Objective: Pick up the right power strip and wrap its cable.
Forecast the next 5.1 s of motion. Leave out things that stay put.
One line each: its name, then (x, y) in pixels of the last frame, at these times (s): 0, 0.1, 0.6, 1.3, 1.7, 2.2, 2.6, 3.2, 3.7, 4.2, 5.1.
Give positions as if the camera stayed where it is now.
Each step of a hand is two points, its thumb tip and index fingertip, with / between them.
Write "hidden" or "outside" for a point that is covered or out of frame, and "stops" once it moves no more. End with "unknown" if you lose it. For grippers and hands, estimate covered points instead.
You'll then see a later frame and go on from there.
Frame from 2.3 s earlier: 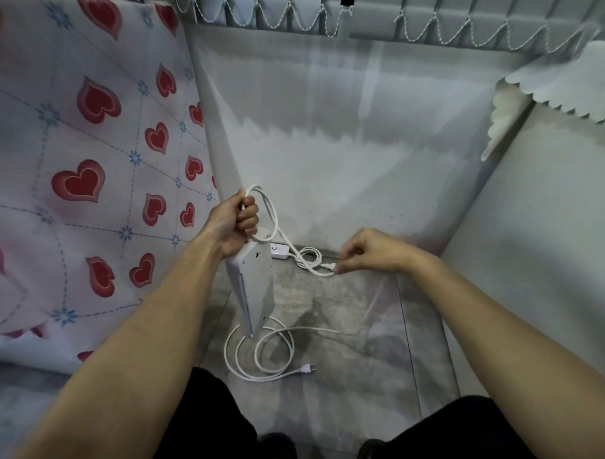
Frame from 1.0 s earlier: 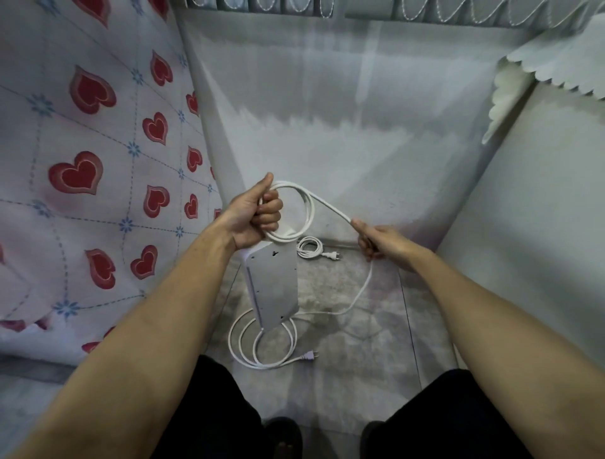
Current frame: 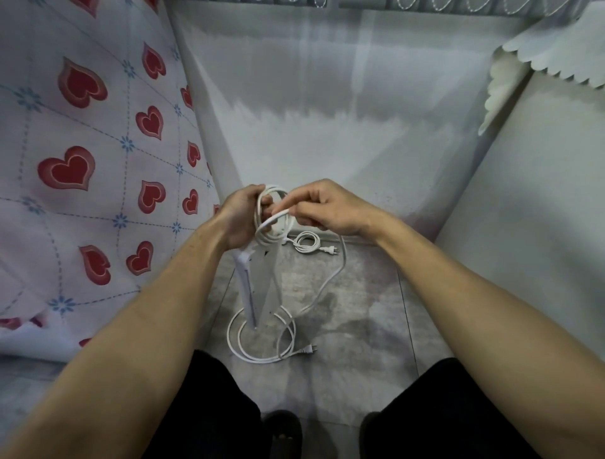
wide white power strip with cable: (258, 284) (271, 289) (277, 291) (269, 276) (253, 277) (277, 287) (287, 294) (276, 279) (261, 269) (275, 289) (279, 271)
left hand: (268, 190)/(268, 204) (280, 197)/(279, 211) (292, 178)/(283, 214) (230, 160)/(236, 191) (237, 163)/(248, 191) (284, 168)/(296, 218) (293, 169)/(289, 215) (270, 173)/(255, 193) (246, 169)/(251, 183) (292, 202)/(297, 213) (257, 158)/(252, 169)
right hand: (293, 208)/(279, 211) (295, 197)/(283, 197) (326, 193)/(337, 213) (348, 234)/(357, 242) (299, 236)/(303, 241) (286, 213)/(304, 203) (324, 192)/(339, 200) (365, 218)/(368, 235) (299, 230)/(307, 245) (277, 206)/(300, 193) (372, 201)/(375, 227)

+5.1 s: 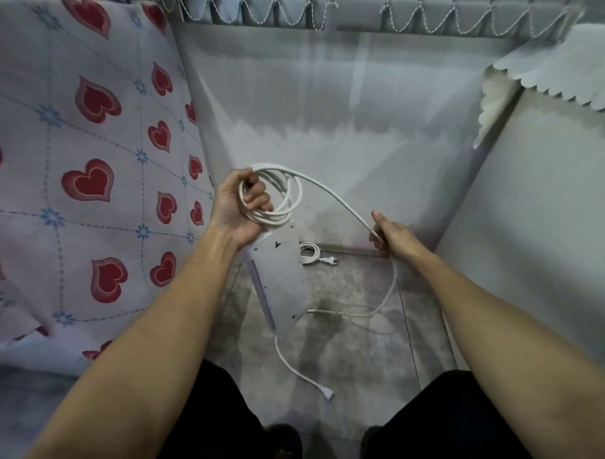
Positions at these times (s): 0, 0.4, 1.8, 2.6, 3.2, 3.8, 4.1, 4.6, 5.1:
wide white power strip with cable: (279, 282) (251, 276) (281, 288) (252, 287) (285, 305) (283, 290) (269, 274) (252, 290) (279, 302)
left hand: (257, 172)/(253, 183) (252, 168)/(259, 184) (248, 160)/(261, 192) (243, 170)/(258, 195) (295, 177)/(302, 225) (241, 167)/(262, 192) (209, 170)/(240, 187) (238, 171)/(260, 201) (277, 179)/(291, 226)
right hand: (370, 213)/(373, 238) (328, 233)/(327, 233) (367, 227)/(377, 243) (313, 236)/(313, 239) (321, 192)/(326, 198) (347, 229)/(351, 253) (358, 230)/(362, 237) (305, 232)/(297, 236) (298, 201)/(306, 199)

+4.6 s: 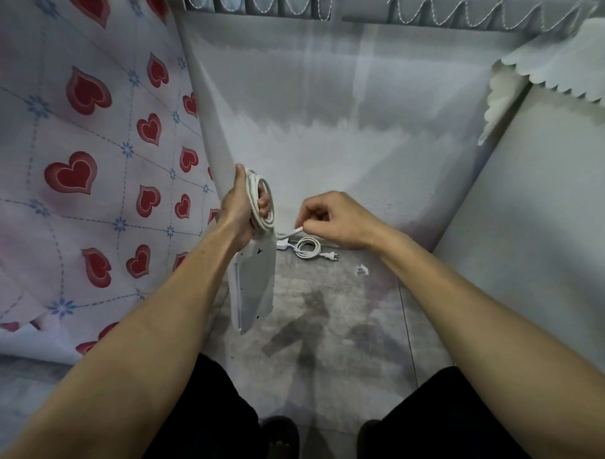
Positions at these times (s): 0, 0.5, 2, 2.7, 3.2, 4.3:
wide white power strip with cable: (252, 284) (278, 297) (279, 280) (292, 298) (285, 300) (269, 288)
left hand: (240, 164)/(262, 195) (279, 172)/(292, 221) (291, 175)/(281, 195) (322, 189)/(302, 207) (311, 188)/(292, 206) (267, 164)/(277, 198)
right hand: (306, 227)/(298, 231) (299, 195)/(307, 193) (345, 224)/(347, 227) (338, 205)/(329, 214) (316, 231)/(312, 228) (338, 231)/(337, 231)

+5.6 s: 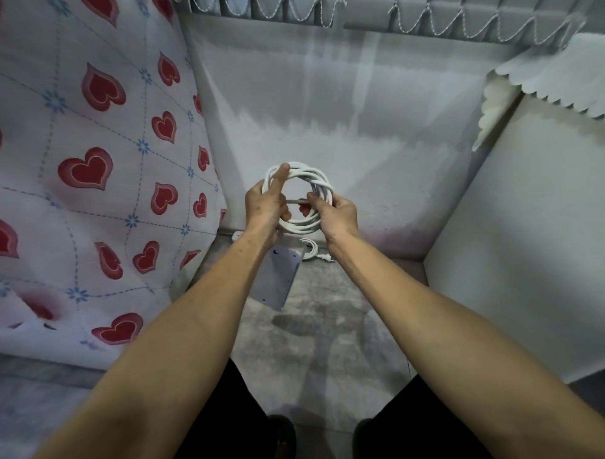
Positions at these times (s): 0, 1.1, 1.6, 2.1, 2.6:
wide white power strip with cable: (275, 276) (273, 279) (284, 275) (294, 294) (335, 308)
left hand: (287, 166)/(285, 185) (266, 153)/(278, 168) (295, 171)/(303, 182) (345, 228)/(340, 224) (305, 210)/(306, 211)
right hand: (308, 198)/(307, 198) (319, 212)/(325, 198) (334, 173)/(324, 193) (332, 197)/(348, 203) (345, 197)/(350, 202)

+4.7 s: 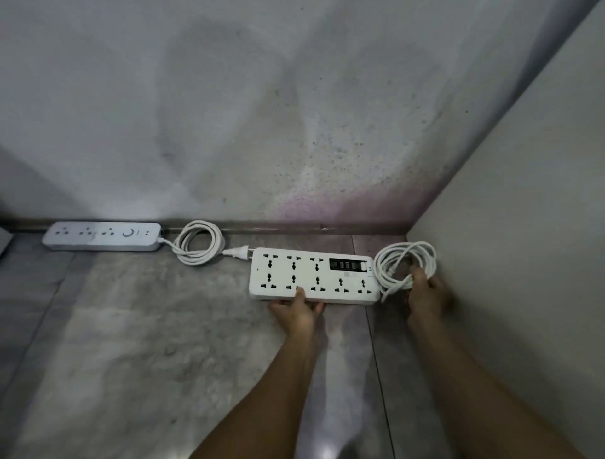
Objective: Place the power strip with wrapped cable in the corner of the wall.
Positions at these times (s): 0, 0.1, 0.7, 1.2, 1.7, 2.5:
wide white power strip with cable: (314, 276) (327, 268) (291, 245) (285, 242) (290, 243) (290, 245)
left hand: (308, 290)/(297, 290) (318, 282)/(310, 282) (282, 256)/(277, 261) (273, 252)/(248, 262) (275, 258)/(264, 263) (288, 267)/(279, 270)
right hand: (413, 267)/(409, 270) (415, 261)/(413, 264) (397, 258)/(397, 262) (381, 261)/(392, 264) (377, 275)/(382, 263) (363, 275)/(374, 266)

